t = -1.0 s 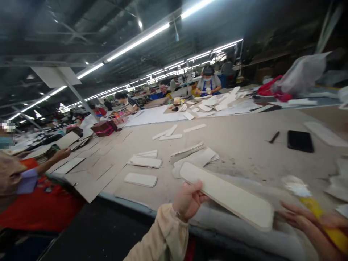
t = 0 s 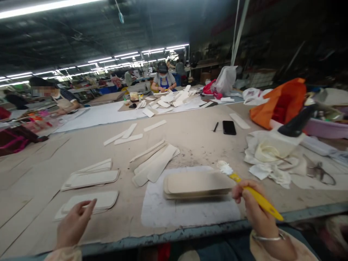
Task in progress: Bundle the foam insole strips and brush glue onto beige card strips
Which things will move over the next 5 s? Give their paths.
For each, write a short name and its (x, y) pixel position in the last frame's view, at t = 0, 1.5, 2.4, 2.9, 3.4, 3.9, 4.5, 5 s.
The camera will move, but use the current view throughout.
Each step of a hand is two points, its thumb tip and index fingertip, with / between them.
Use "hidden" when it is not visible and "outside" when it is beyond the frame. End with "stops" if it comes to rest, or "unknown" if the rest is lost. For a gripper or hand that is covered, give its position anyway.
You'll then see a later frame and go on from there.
yellow-handled glue brush: (251, 192) (246, 176) (193, 186) (236, 183) (224, 188) (212, 187) (256, 181) (258, 185)
right hand: (243, 189)/(240, 185) (239, 170)/(236, 175) (190, 187)/(183, 187) (228, 182)/(223, 182) (215, 184)/(210, 187) (207, 186)/(202, 188) (246, 178)/(240, 178) (248, 182)/(241, 182)

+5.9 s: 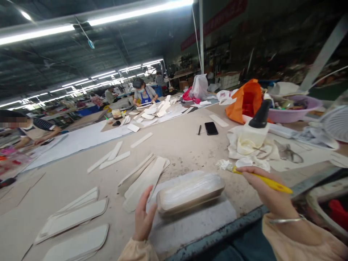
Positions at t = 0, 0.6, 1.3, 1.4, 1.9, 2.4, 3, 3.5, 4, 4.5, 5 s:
yellow-handled glue brush: (254, 176) (260, 171) (251, 168) (247, 168) (236, 173) (222, 177) (220, 178) (202, 191) (225, 177) (234, 174) (262, 170)
white foam insole strip: (146, 183) (150, 176) (170, 175) (185, 180) (198, 183) (191, 189) (190, 190) (192, 190) (195, 189) (196, 186) (228, 199)
beige card strip: (190, 190) (190, 190) (190, 190) (190, 190) (190, 190) (190, 190) (190, 190) (190, 190) (190, 190) (192, 186) (217, 198)
left hand: (156, 202)/(151, 187) (147, 190)/(145, 185) (145, 185)/(143, 181) (157, 190)/(157, 187) (172, 185)/(168, 176) (169, 194)/(164, 184) (168, 195)/(165, 188) (170, 194)/(164, 189) (170, 194)/(166, 189) (177, 191)/(173, 177) (208, 202)/(205, 205)
right hand: (244, 173)/(240, 171) (253, 168)/(247, 166) (249, 166)/(243, 167) (244, 167)/(239, 169) (224, 177)/(230, 175) (216, 183)/(217, 180) (217, 183)/(214, 180) (195, 204)/(199, 198) (217, 182)/(220, 178) (220, 178)/(229, 176) (242, 172)/(254, 172)

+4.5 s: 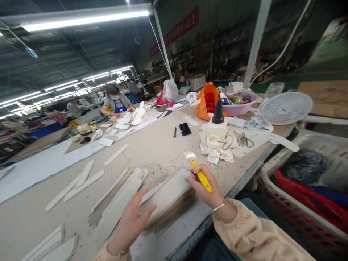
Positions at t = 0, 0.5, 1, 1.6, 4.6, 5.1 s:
yellow-handled glue brush: (199, 173) (216, 164) (215, 165) (212, 166) (193, 187) (159, 202)
white foam insole strip: (166, 194) (188, 200) (199, 211) (204, 217) outside outside
beige card strip: (166, 194) (190, 200) (201, 211) (204, 217) outside outside
left hand: (152, 204)/(148, 190) (179, 208)/(179, 211) (192, 215)/(192, 212) (205, 257)/(209, 244) unknown
right hand: (188, 180)/(195, 175) (202, 170)/(211, 167) (203, 170)/(211, 168) (202, 171)/(209, 168) (190, 185)/(187, 185) (154, 200)/(155, 203)

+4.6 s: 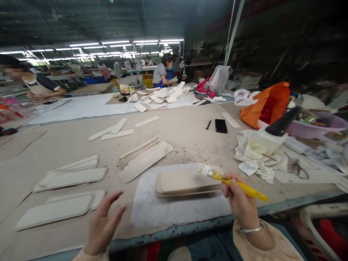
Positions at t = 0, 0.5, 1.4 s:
yellow-handled glue brush: (234, 183) (192, 178) (233, 171)
right hand: (232, 180)/(224, 178) (189, 174)/(186, 178) (224, 166)/(223, 174)

